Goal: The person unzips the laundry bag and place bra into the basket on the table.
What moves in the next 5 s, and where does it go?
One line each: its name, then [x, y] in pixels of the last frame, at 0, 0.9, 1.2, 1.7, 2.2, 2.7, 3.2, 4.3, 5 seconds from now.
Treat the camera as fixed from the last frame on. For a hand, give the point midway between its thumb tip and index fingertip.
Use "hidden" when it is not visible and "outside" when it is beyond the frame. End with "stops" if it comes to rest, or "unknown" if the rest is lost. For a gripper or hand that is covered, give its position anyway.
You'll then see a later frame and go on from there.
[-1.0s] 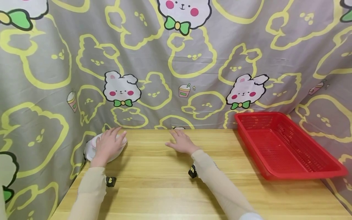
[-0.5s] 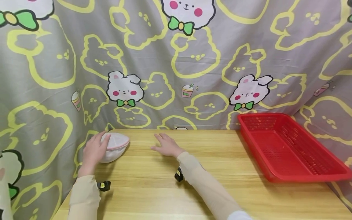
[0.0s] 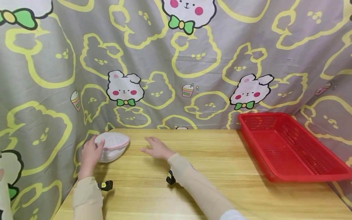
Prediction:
white mesh laundry bag with pink zipper: [111, 146] [112, 145] [114, 145] [122, 144] [130, 144] [138, 143] [147, 142] [170, 142] [183, 144]
left hand: [97, 138] [98, 145] [101, 146] [108, 145] [115, 143] [124, 142] [134, 141] [159, 141] [171, 142]
right hand: [142, 143] [131, 145] [133, 144] [136, 145] [143, 146] [151, 146] [160, 146] [183, 147] [197, 149]

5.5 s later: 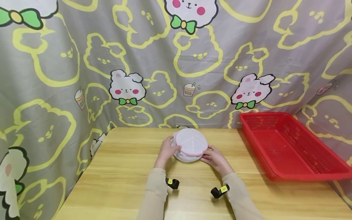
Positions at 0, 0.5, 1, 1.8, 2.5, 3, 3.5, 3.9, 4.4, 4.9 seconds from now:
left hand: [177, 142] [180, 144] [179, 143] [174, 139] [177, 132] [180, 129] [182, 133] [181, 135] [179, 139] [179, 142]
right hand: [205, 150] [207, 150] [208, 149] [219, 144] [216, 139] [210, 138] [208, 139] [208, 139] [209, 140] [207, 143]

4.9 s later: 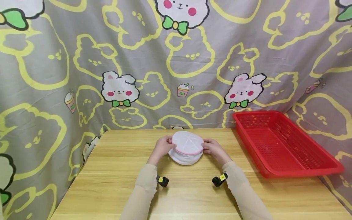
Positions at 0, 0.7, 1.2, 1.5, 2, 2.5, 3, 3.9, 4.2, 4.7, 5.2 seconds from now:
left hand: [174, 142] [174, 146] [168, 142] [165, 138] [166, 136] [172, 139] [173, 140] [171, 141] [168, 139] [167, 141] [168, 142]
right hand: [202, 143] [198, 137] [199, 136] [201, 137] [206, 144] [201, 146] [199, 143] stops

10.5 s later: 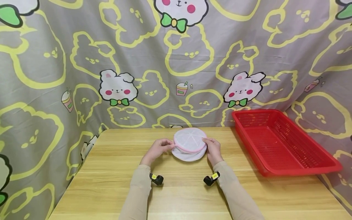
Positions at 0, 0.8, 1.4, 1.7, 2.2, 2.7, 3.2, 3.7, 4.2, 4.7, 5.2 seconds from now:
left hand: [174, 147] [172, 146] [171, 145] [170, 143] [170, 140] stops

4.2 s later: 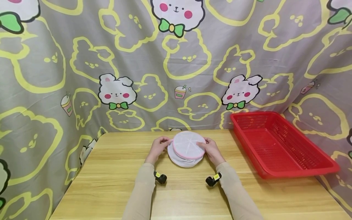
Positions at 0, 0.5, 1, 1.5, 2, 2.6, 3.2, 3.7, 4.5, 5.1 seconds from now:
left hand: [171, 141] [171, 142] [169, 143] [169, 144] [168, 145] [171, 145] stops

